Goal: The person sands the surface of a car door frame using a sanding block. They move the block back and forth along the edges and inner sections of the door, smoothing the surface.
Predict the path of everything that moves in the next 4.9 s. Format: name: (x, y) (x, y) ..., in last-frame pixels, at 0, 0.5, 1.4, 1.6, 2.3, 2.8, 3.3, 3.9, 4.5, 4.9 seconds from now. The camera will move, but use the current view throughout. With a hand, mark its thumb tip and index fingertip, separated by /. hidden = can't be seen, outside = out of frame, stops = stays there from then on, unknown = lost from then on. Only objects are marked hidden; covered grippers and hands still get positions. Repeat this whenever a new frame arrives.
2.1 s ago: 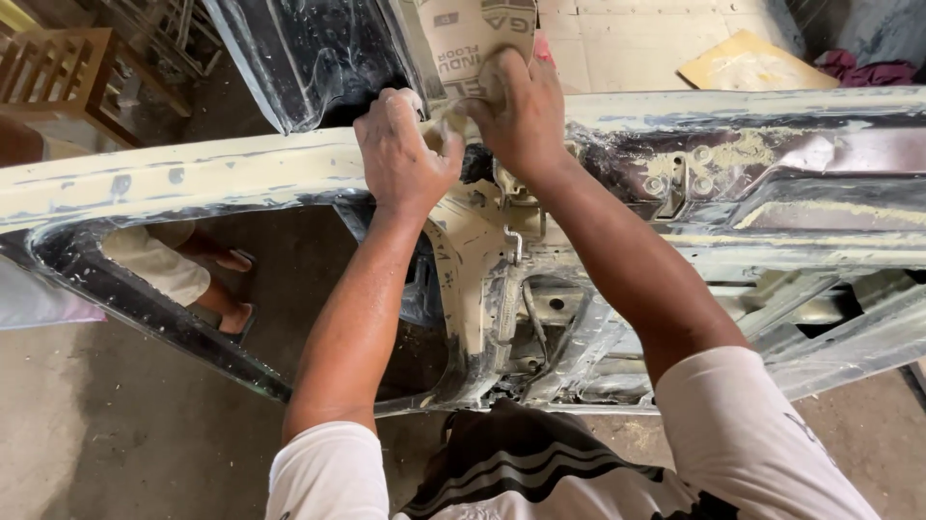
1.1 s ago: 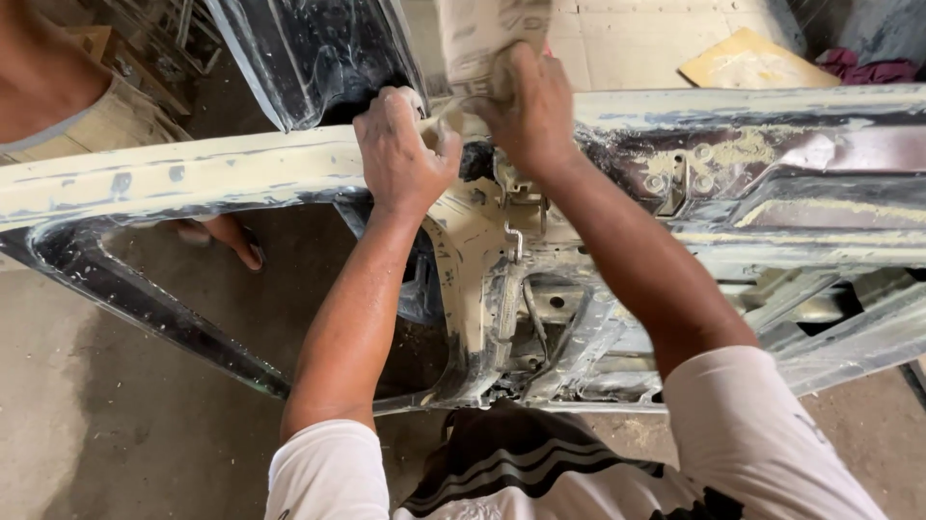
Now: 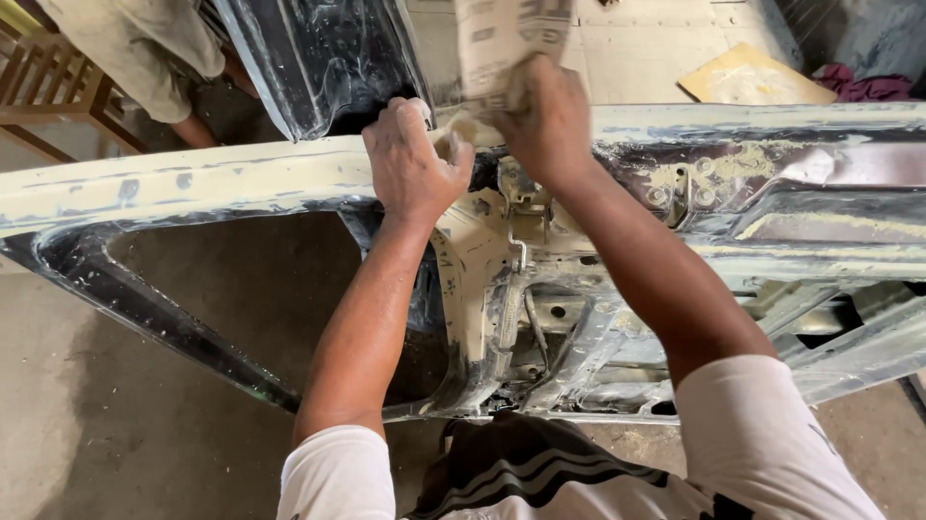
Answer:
maroon sandpaper sheet with printed tan backing: (509, 46) (554, 46) (515, 122) (529, 101) (502, 114) (569, 99) (513, 106) (566, 104) (499, 110) (483, 116)
right hand: (479, 104)/(518, 92) (524, 114)/(556, 100) (507, 76)/(494, 90) (504, 93)/(512, 78) (490, 95)/(500, 77) (531, 97)/(519, 53) (510, 68)/(506, 69) (525, 80)/(510, 78) (453, 110)/(480, 74) (466, 95)/(478, 74)

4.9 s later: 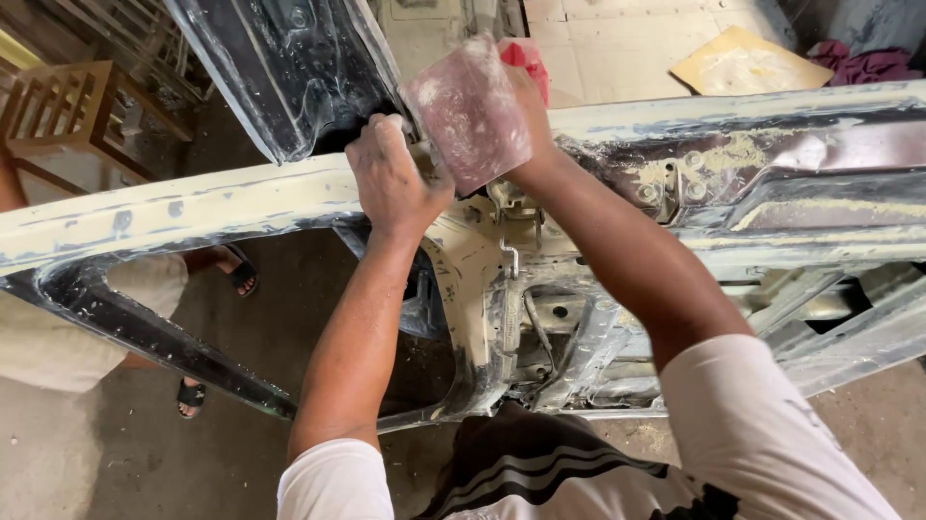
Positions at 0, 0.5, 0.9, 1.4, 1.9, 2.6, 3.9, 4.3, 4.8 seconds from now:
maroon sandpaper sheet with printed tan backing: (470, 116) (481, 99) (483, 118) (550, 114) (534, 119) (548, 110) (549, 126) (514, 133) (479, 136)
left hand: (450, 147)/(404, 123) (450, 152)/(405, 125) (464, 161)/(403, 128) (435, 148)/(398, 119) (436, 153)/(404, 129) (430, 147)/(392, 116) (485, 185)/(431, 131) (493, 213)/(481, 186) (482, 196)/(468, 195)
right hand: (452, 96)/(463, 74) (452, 108)/(479, 64) (482, 88)/(487, 81) (504, 116)/(511, 95) (498, 101)/(506, 104) (507, 114)/(510, 88) (552, 202)/(548, 132) (529, 239)/(511, 155) (525, 173)/(536, 168)

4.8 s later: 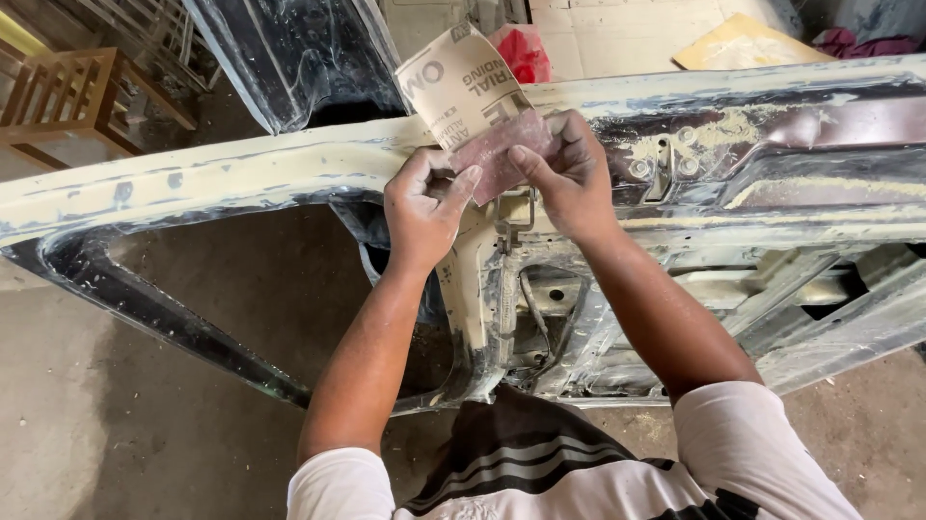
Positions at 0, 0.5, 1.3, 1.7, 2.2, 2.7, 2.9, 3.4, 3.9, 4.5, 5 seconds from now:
maroon sandpaper sheet with printed tan backing: (475, 113) (462, 213) (510, 130) (515, 124) (507, 109) (491, 138) (500, 134) (515, 147) (476, 149) (510, 147) (540, 149)
left hand: (477, 172)/(463, 171) (463, 209)/(464, 192) (479, 112)/(488, 100) (493, 98)/(500, 96) (487, 93)/(475, 94) (461, 105)/(466, 106) (479, 99)/(481, 96) (485, 107)/(482, 111) (468, 112)/(461, 113) (502, 114)/(493, 116) (509, 102)/(498, 109)
right hand: (519, 151)/(530, 146) (498, 192)/(501, 180) (579, 76)/(586, 79) (582, 81)/(583, 80) (585, 84)/(585, 82) (588, 85)/(586, 85) (591, 84)/(586, 84) (599, 86)/(585, 78) (608, 86)/(592, 65) (612, 95)/(596, 72) (615, 86)/(602, 65)

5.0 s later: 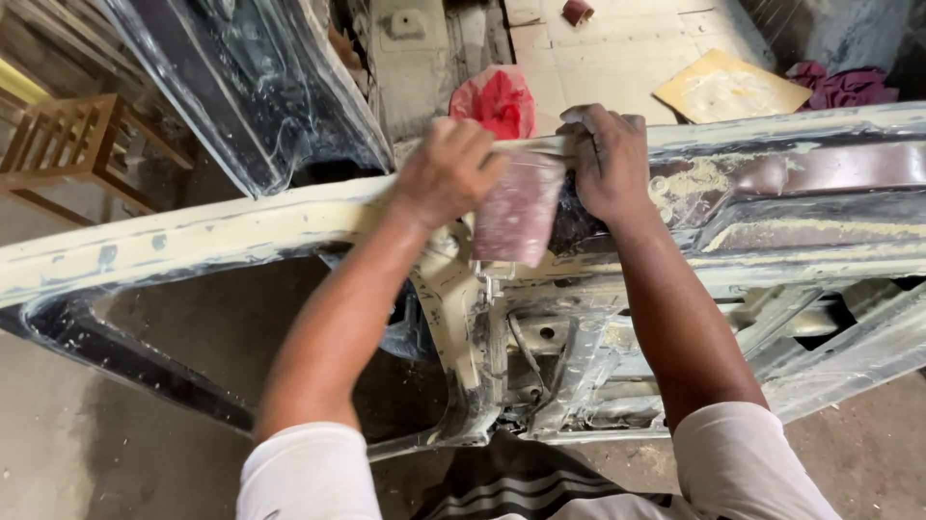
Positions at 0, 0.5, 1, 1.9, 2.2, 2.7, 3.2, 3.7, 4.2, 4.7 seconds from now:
maroon sandpaper sheet with printed tan backing: (517, 199) (481, 209) (496, 208) (411, 196) (480, 187) (550, 173) (624, 167) (616, 149) (609, 155) (621, 160)
left hand: (483, 156)/(473, 164) (467, 165)/(455, 174) (472, 165)/(463, 172) (427, 159)/(409, 164) (464, 155)/(460, 153) (528, 135)/(526, 139) (599, 123)/(599, 130) (623, 125)/(600, 130) (610, 118)/(592, 126) (634, 147)/(620, 135)
right hand: (582, 140)/(567, 122) (584, 144)/(565, 125) (590, 141)/(573, 117) (602, 154)/(588, 124) (575, 178)/(590, 121) (576, 193)/(631, 90) (640, 184)/(727, 86) (646, 170)/(706, 114) (649, 161)/(707, 114) (707, 175)/(808, 83)

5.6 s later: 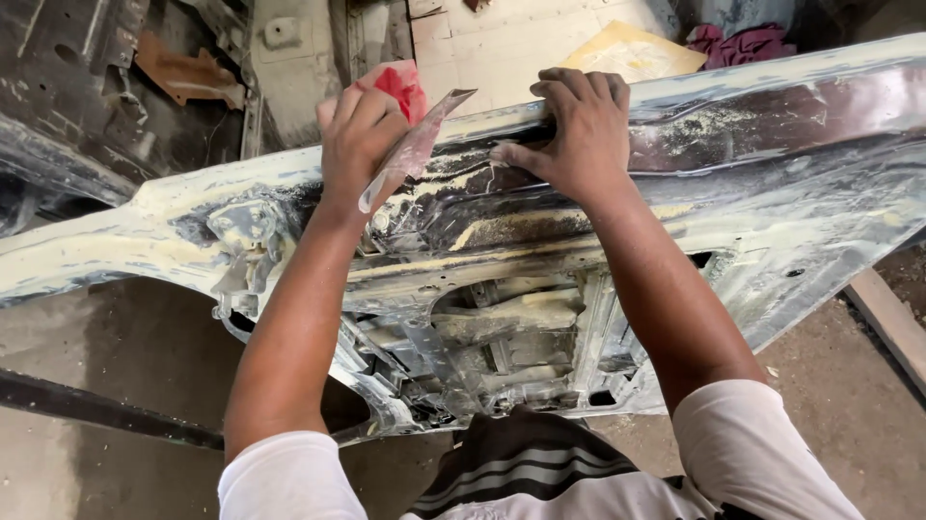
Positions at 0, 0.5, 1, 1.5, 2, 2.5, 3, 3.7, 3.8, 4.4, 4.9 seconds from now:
maroon sandpaper sheet with printed tan backing: (411, 147) (455, 146) (509, 146) (559, 141) (302, 172) (288, 157) (377, 134) (654, 73) (642, 58) (568, 102) (545, 113)
left hand: (434, 131)/(410, 136) (450, 107)/(434, 116) (481, 106)/(481, 110) (528, 110)/(528, 113) (363, 160)/(336, 149) (358, 149)/(342, 135) (432, 144)/(411, 113) (545, 101)/(521, 89) (537, 90)/(512, 95) (538, 119)/(521, 58) (542, 123)/(507, 34)
right hand: (497, 155)/(544, 87) (520, 142)/(570, 72) (552, 137)/(594, 81) (581, 141)/(619, 53) (542, 155)/(554, 104) (375, 216)/(373, 161) (616, 149)/(644, 107) (662, 99)/(673, 69) (657, 100)/(682, 81) (599, 90)/(621, 82) (577, 101)/(582, 91)

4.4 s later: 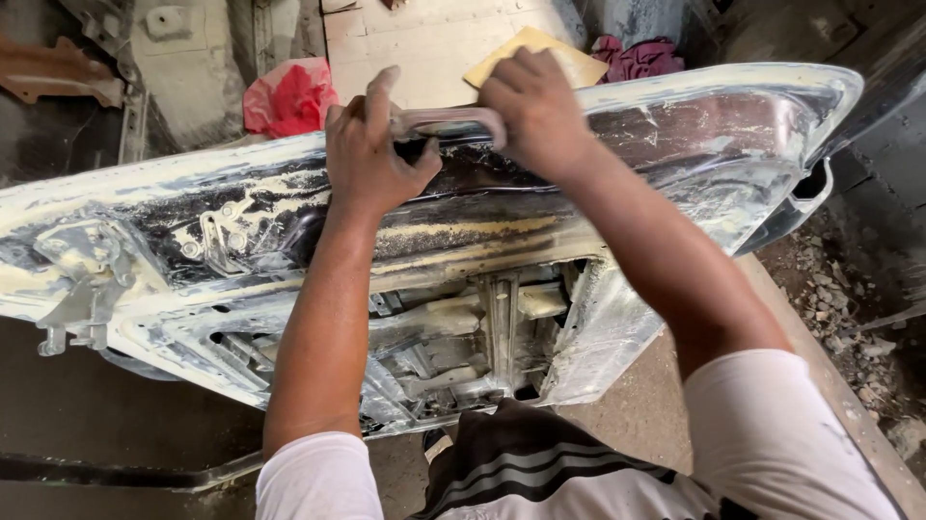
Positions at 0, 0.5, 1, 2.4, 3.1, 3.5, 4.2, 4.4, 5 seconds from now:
maroon sandpaper sheet with printed tan backing: (451, 123) (426, 135) (425, 127) (649, 64) (728, 44) (556, 73) (803, 34) (660, 65) (615, 88)
left hand: (426, 138)/(399, 78) (425, 145)/(369, 58) (406, 134)/(337, 54) (581, 144)/(511, 54) (581, 151)/(517, 45) (579, 150)/(499, 46) (576, 146)/(514, 49) (577, 157)/(519, 52) (587, 153)/(526, 46)
right hand: (481, 110)/(500, 104) (458, 122)/(460, 113) (441, 113)/(460, 105) (689, 97)/(688, 52) (719, 77)/(743, 77) (604, 101)/(612, 66) (791, 82)/(816, 58) (667, 91)/(696, 69) (619, 93)/(636, 74)

